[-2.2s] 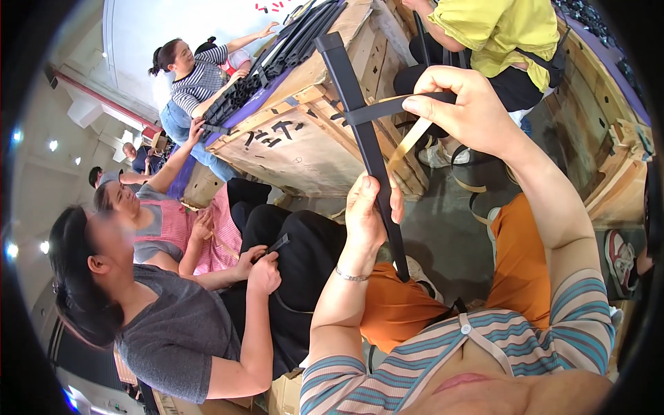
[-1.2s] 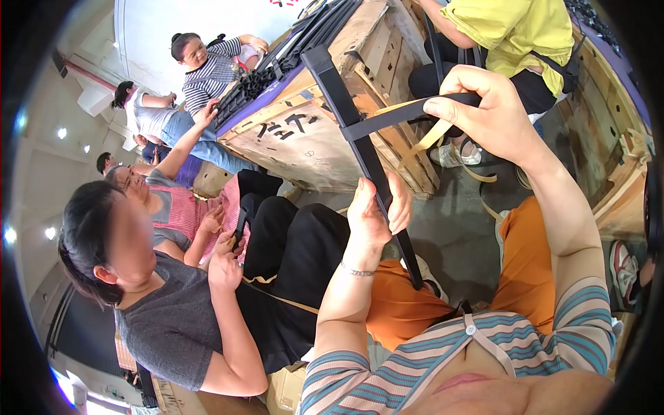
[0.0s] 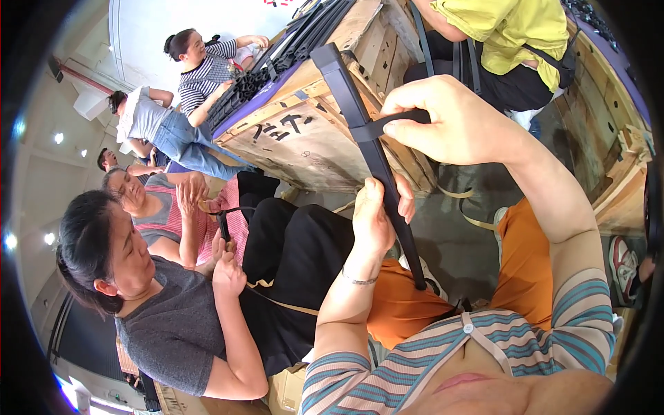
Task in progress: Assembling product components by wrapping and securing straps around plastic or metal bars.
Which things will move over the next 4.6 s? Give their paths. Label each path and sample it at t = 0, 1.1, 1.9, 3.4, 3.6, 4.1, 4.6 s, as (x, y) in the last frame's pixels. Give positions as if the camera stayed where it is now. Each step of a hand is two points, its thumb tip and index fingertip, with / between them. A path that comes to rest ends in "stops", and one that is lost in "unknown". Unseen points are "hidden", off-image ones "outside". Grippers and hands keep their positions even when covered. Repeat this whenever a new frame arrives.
long black bar: (378, 166) (384, 168) (383, 172) (354, 165) (381, 153) (390, 154) hidden
black foam tape with yellow backing: (399, 119) (404, 132) (374, 118) (391, 173) (400, 151) (411, 146) (412, 147)
left hand: (364, 174)/(406, 198) (371, 181)/(408, 217) (371, 172)/(391, 223) (388, 168)/(390, 180) (393, 170)/(402, 172) (397, 177)/(409, 179) unknown
right hand: (398, 128)/(397, 123) (399, 145)/(393, 143) (368, 126)/(339, 119) (399, 171)/(407, 179) (404, 153)/(417, 160) (401, 151)/(413, 156) (402, 154)/(410, 157)

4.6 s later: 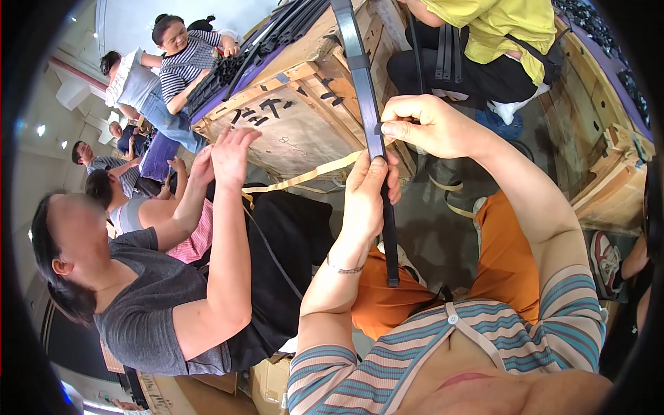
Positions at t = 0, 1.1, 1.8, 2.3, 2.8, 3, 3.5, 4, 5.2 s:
long black bar: hidden (387, 113) (364, 111) (366, 112) (357, 115) (356, 121) (340, 136) (334, 133) (389, 111)
black foam tape with yellow backing: (396, 123) (407, 104) (400, 107) (397, 104) (397, 104) (399, 106) (396, 119) (404, 117) (413, 105)
right hand: (386, 129)/(394, 134) (392, 111)/(398, 114) (406, 108)/(418, 113) (401, 107)/(419, 113) (404, 106)/(426, 112) (407, 106)/(427, 112) (401, 125)/(421, 122) (413, 118)/(444, 120) (398, 113)/(391, 117)

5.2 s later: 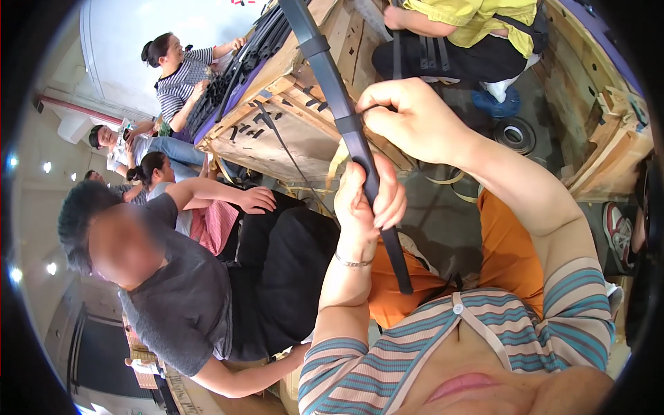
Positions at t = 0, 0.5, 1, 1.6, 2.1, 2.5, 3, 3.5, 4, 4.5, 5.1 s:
long black bar: (350, 127) (379, 115) (368, 114) (376, 130) (295, 156) (312, 137) (339, 104) (365, 87) (346, 83) (343, 83) (340, 84)
black foam tape with yellow backing: (378, 112) (384, 86) (384, 82) (382, 66) (375, 149) (355, 158) (352, 143) (402, 68) (379, 128) stops
left hand: (342, 166)/(389, 185) (368, 152)/(401, 184) (365, 148)/(386, 179) (370, 169)/(412, 181) (328, 149)/(341, 162) (356, 155)/(364, 159) (391, 157)/(388, 164) (380, 164)/(394, 170) (365, 166)/(383, 172) unknown
right hand: (363, 123)/(358, 128) (369, 95)/(350, 83) (379, 108)/(354, 72) (383, 85)/(359, 65) (373, 158)/(369, 154) (358, 149)/(362, 161) (355, 136)/(353, 138) (398, 63)/(395, 71) (370, 128)/(379, 131) (367, 137)/(378, 137) (363, 139)/(378, 138)

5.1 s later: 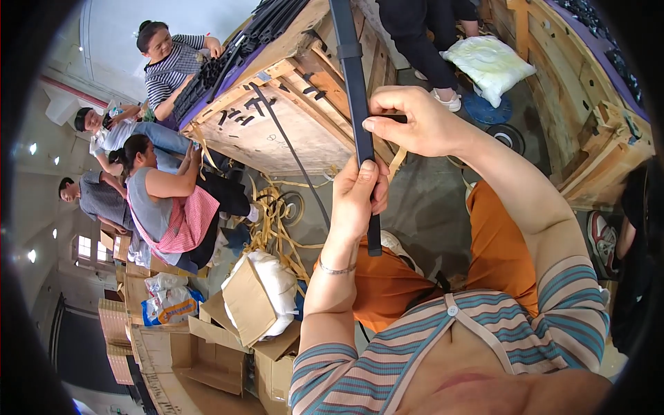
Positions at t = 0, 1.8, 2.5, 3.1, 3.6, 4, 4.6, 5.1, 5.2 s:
long black bar: (352, 67) (317, 77) (286, 97) (324, 87) (347, 81) (357, 76) (345, 94) (328, 92) (324, 91)
black foam tape with yellow backing: (388, 118) (377, 120) (376, 129) (389, 131) (407, 139) (417, 134) (398, 115) (363, 127) (361, 133)
left hand: (369, 157)/(384, 169) (327, 162)/(356, 161) (306, 173)/(337, 163) (326, 168)/(366, 162) (350, 149)/(395, 176) (367, 144)/(406, 177) (399, 201)/(435, 207) (333, 153)/(367, 196) (329, 152)/(360, 197)
right hand: (369, 125)/(384, 125) (382, 119)/(396, 122) (382, 129)/(398, 129) (397, 127)/(414, 126) (397, 153)/(401, 154) (406, 141)/(409, 142) (392, 116)/(394, 119) (359, 151)/(338, 145) (362, 152)/(342, 147)

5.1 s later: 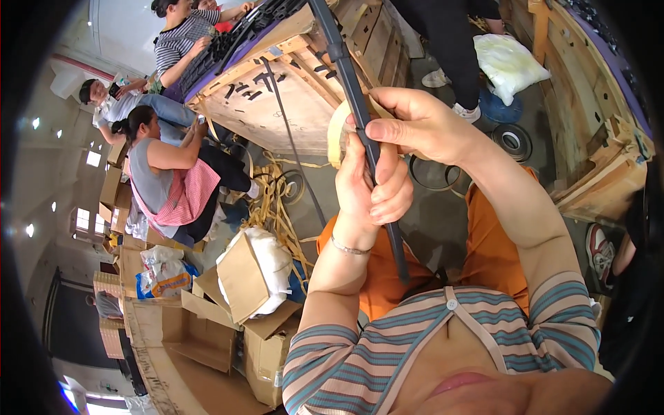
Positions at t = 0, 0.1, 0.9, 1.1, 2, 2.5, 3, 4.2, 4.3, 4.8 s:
long black bar: (343, 67) (339, 67) (412, 24) (482, 41) (386, 21) (492, 44) (460, 33) (492, 62) (493, 61) (487, 66)
black foam tape with yellow backing: (376, 106) (373, 111) (426, 73) (472, 86) (431, 151) (452, 185) (488, 154) (492, 142) stops
left hand: (343, 129)/(374, 175) (339, 128)/(366, 176) (400, 175)/(427, 199) (429, 176)/(425, 182) (421, 165)/(414, 163) (441, 185)/(436, 176) (454, 196)/(449, 189) (462, 145)/(485, 128) (463, 146)/(486, 127) (456, 152)/(474, 126)
right hand: (370, 129)/(348, 122) (373, 130)/(352, 124) (422, 96)/(398, 84) (469, 119)/(451, 104) (443, 143)/(447, 163) (462, 187)/(456, 187) (499, 153)/(501, 154) (490, 143)/(489, 154) (488, 143)/(488, 154) (476, 145)/(473, 153)

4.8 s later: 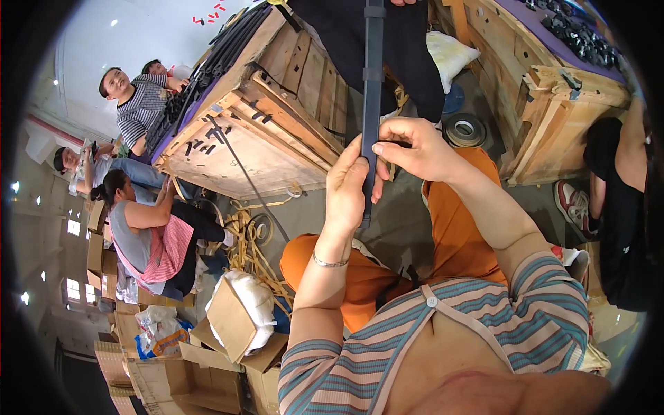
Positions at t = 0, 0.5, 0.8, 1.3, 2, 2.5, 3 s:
long black bar: (372, 77) (321, 78) (268, 99) (222, 129) (205, 167) (214, 168) (215, 176)
black foam tape with yellow backing: (389, 144) (348, 157) (318, 172) (310, 179) (314, 189) (312, 193) (304, 196)
left hand: (363, 159)/(376, 131) (334, 183)/(321, 181) (310, 200)/(308, 192) (268, 225)/(288, 209) (253, 234)/(268, 209) (247, 242)/(275, 202) (243, 242)/(263, 229)
right hand: (377, 148)/(378, 155) (330, 160)/(344, 160) (325, 174)/(337, 174) (314, 178)/(332, 178) (322, 186)/(343, 182) (319, 190)/(338, 187) (308, 192)/(329, 187)

